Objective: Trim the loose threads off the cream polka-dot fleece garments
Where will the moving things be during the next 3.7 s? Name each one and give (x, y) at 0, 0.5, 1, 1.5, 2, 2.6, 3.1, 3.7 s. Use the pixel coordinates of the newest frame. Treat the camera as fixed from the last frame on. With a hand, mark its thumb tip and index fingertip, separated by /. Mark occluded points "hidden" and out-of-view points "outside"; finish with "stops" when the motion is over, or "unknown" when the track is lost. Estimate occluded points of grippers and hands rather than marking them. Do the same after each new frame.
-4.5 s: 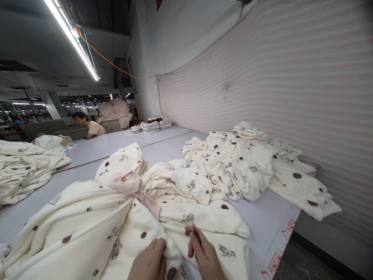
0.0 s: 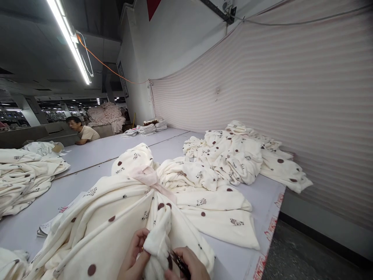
black thread snips: hidden (176, 242) (178, 249) (178, 247) (211, 236) (211, 255) (198, 267) (186, 259)
bundle of cream polka-dot fleece garments tied with a pink strip: (146, 214) (145, 214) (146, 217) (146, 216) (149, 215) (154, 212) (152, 214) (150, 214)
left hand: (150, 243)/(151, 233) (155, 240)/(155, 247) (147, 245)/(150, 240) unknown

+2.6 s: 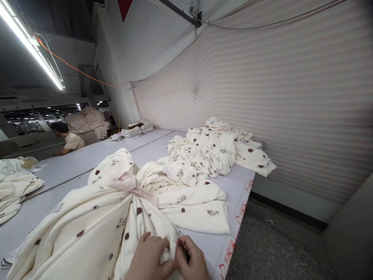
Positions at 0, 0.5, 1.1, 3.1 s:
black thread snips: (183, 249) (170, 262) (158, 258) (155, 252)
bundle of cream polka-dot fleece garments tied with a pink strip: (128, 218) (124, 220) (122, 221) (121, 223)
left hand: (174, 259)/(171, 253) (134, 249)/(136, 247) (131, 250)/(131, 245) (132, 250)/(137, 248)
right hand: (176, 247)/(177, 252) (163, 265)/(161, 260) (151, 261)/(148, 262) (149, 258)/(148, 253)

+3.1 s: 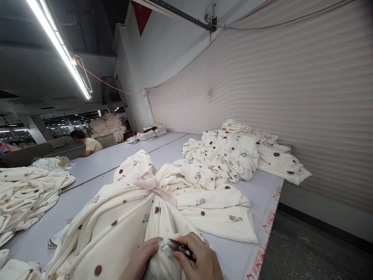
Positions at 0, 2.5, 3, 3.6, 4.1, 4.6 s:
black thread snips: (181, 248) (209, 241) (195, 254) (190, 258) (193, 253) (190, 251)
left hand: (159, 243)/(163, 242) (201, 245)/(199, 244) unknown
right hand: (176, 252)/(174, 247) (203, 237)/(204, 241) (194, 261)/(192, 258) (185, 260)/(181, 262) (194, 257)/(188, 253) (188, 257)/(183, 247)

